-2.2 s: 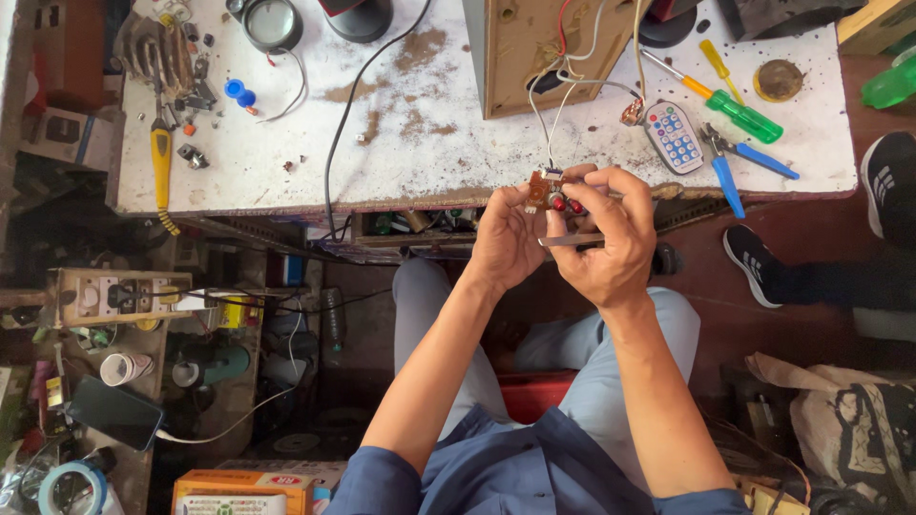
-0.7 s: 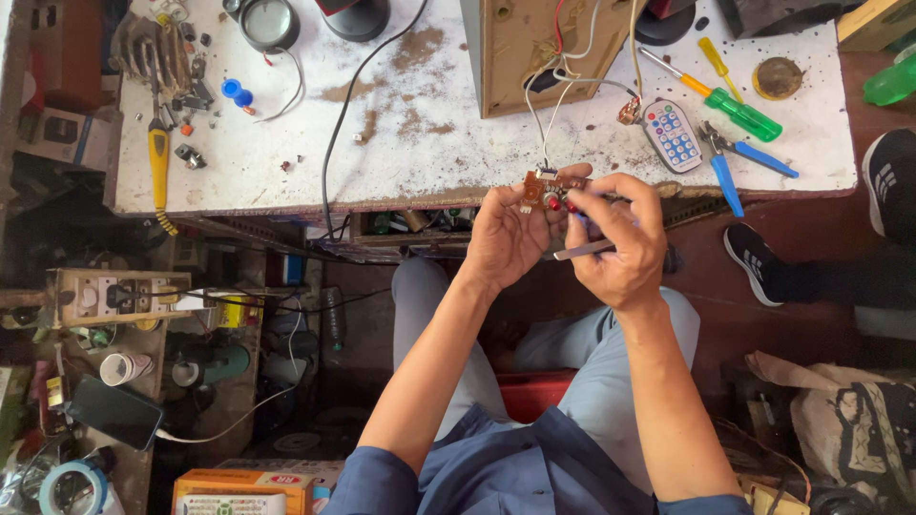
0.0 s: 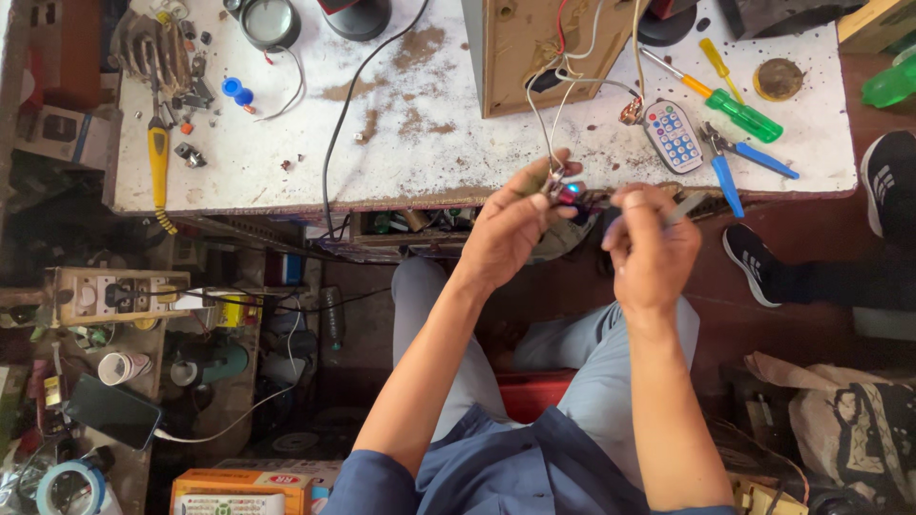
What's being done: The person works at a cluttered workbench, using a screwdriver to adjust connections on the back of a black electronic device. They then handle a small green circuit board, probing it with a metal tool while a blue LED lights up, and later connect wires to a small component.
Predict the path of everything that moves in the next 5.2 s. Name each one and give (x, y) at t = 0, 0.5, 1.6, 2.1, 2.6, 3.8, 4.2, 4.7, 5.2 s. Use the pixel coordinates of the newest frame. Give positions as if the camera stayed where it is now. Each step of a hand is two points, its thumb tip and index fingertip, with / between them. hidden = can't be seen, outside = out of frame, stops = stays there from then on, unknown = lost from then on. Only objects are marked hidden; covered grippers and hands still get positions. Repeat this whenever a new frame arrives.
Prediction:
small green and brown circuit board: (564, 190) (549, 181) (584, 181) (576, 175) stops
metal tweezers: (670, 216) (660, 230) (659, 236) (623, 230) (590, 233) (587, 234) stops
left hand: (547, 202)/(562, 154) (587, 202)/(516, 153) (578, 213)/(548, 174) (564, 211)/(545, 165) (558, 210)/(543, 169) stops
right hand: (638, 199)/(626, 200) (708, 212)/(641, 185) (691, 201)/(645, 190) (604, 223)/(614, 207) (573, 214)/(580, 203) (568, 214)/(575, 207) (569, 211)/(572, 207) (563, 214)/(569, 210) (561, 214)/(567, 209)

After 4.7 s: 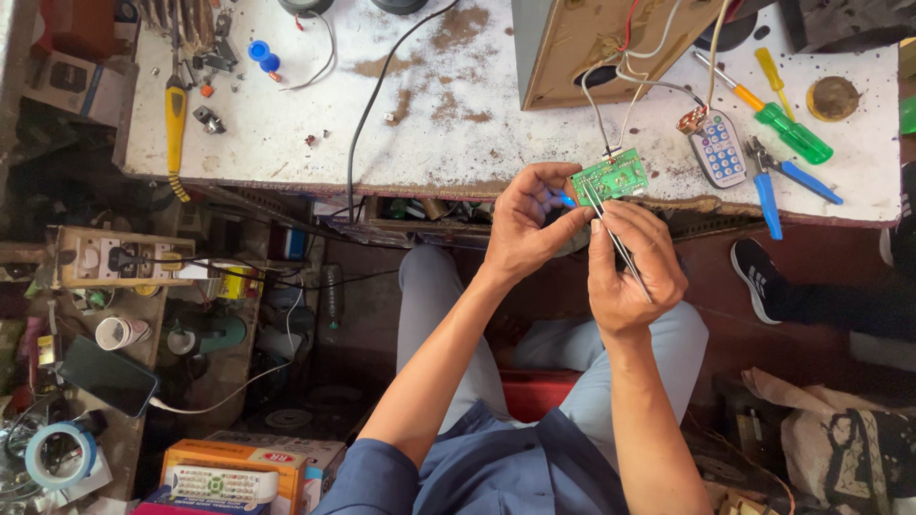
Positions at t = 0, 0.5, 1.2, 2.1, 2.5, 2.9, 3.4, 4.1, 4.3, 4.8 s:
metal tweezers: (618, 243) (618, 240) (614, 242) (615, 242) (619, 241) (619, 240) (679, 250) (707, 252) (700, 253) (644, 266)
right hand: (601, 217)/(609, 213) (598, 216)/(606, 213) (597, 216)/(603, 212) (598, 217)/(606, 213) (601, 219)/(608, 214) (602, 215)/(611, 212) (660, 225)/(670, 216) (711, 234)/(698, 217) (678, 237)/(690, 220) (621, 235)/(635, 231)

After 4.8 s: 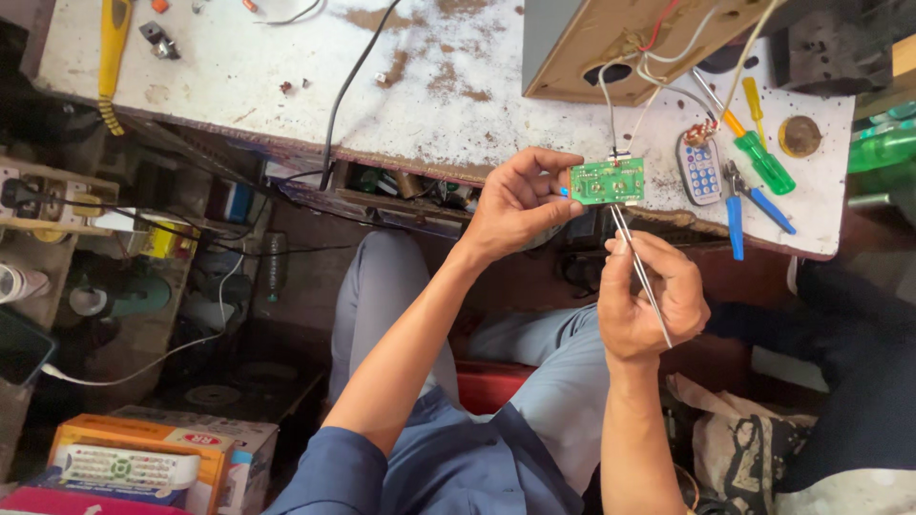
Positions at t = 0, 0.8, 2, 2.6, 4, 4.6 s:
metal tweezers: (641, 275) (706, 272) (625, 242) (608, 250) stops
right hand: (622, 241)/(637, 240) (659, 236)/(695, 232) (612, 218)/(640, 203) (593, 232)/(612, 225) (591, 228)/(607, 221) (591, 226)/(605, 221)

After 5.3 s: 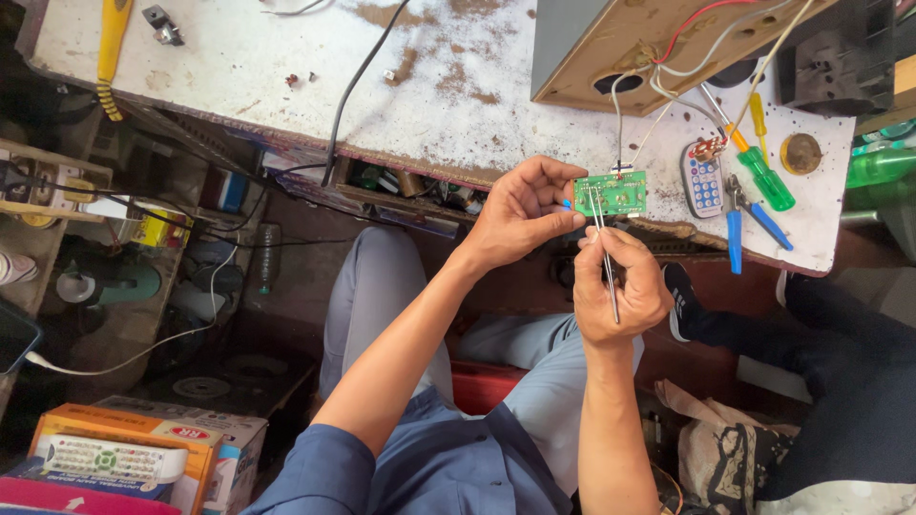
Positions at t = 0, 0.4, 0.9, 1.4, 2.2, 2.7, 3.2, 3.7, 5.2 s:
left hand: (577, 220)/(580, 178) (577, 221)/(580, 179) (576, 219)/(579, 178) (576, 220)/(579, 179) (577, 220)/(580, 178) (577, 220)/(580, 178) (576, 219)/(579, 177) (577, 221)/(580, 179) (600, 220)/(628, 188)

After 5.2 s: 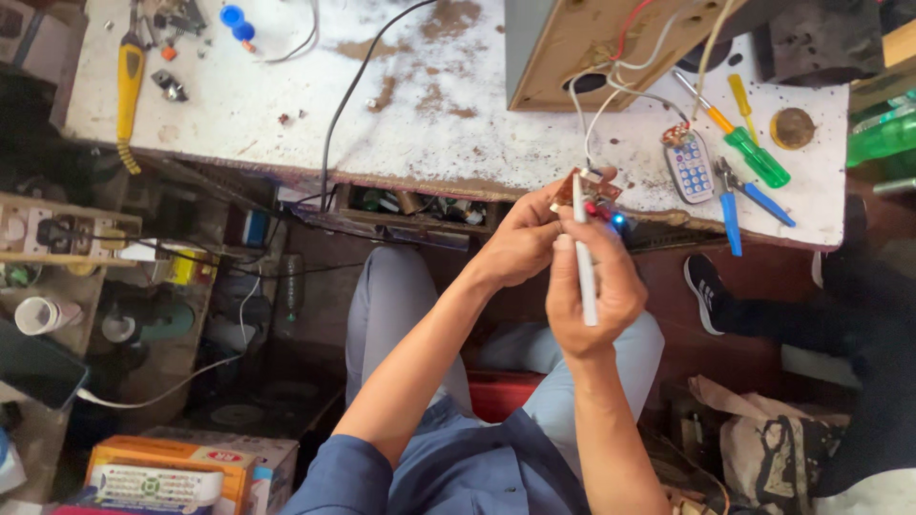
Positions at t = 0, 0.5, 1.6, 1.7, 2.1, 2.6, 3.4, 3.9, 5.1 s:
small green and brown circuit board: (590, 193) (578, 198) (569, 193) (571, 193) (571, 192) (562, 196) (576, 193) stops
metal tweezers: (584, 250) (648, 283) (628, 268) (629, 266) (635, 267) (667, 270) (650, 259) (636, 253) (640, 240)
left hand: (580, 213)/(605, 179) (577, 223)/(602, 191) (564, 218)/(589, 197) (565, 218)/(588, 201) (564, 219)/(584, 204) (563, 222)/(579, 191) (567, 231)/(569, 180) (569, 235)/(572, 189) (569, 236)/(572, 193)
right hand: (571, 238)/(578, 219) (642, 270)/(666, 244) (611, 242)/(618, 234) (611, 239)/(618, 233) (618, 241)/(624, 233) (653, 241)/(656, 233) (609, 220)/(635, 207) (585, 222)/(616, 211) (584, 228)/(625, 221)

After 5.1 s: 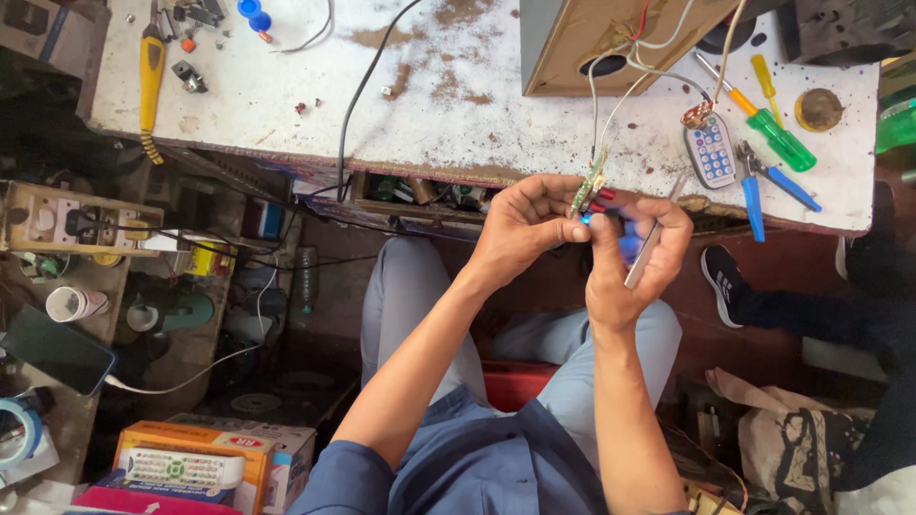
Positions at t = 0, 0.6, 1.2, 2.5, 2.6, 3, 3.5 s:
right hand: (598, 219)/(639, 212) (602, 212)/(635, 209) (598, 219)/(643, 214) (596, 217)/(636, 212) (601, 217)/(636, 211) (625, 196)/(641, 203) (611, 200)/(648, 199)

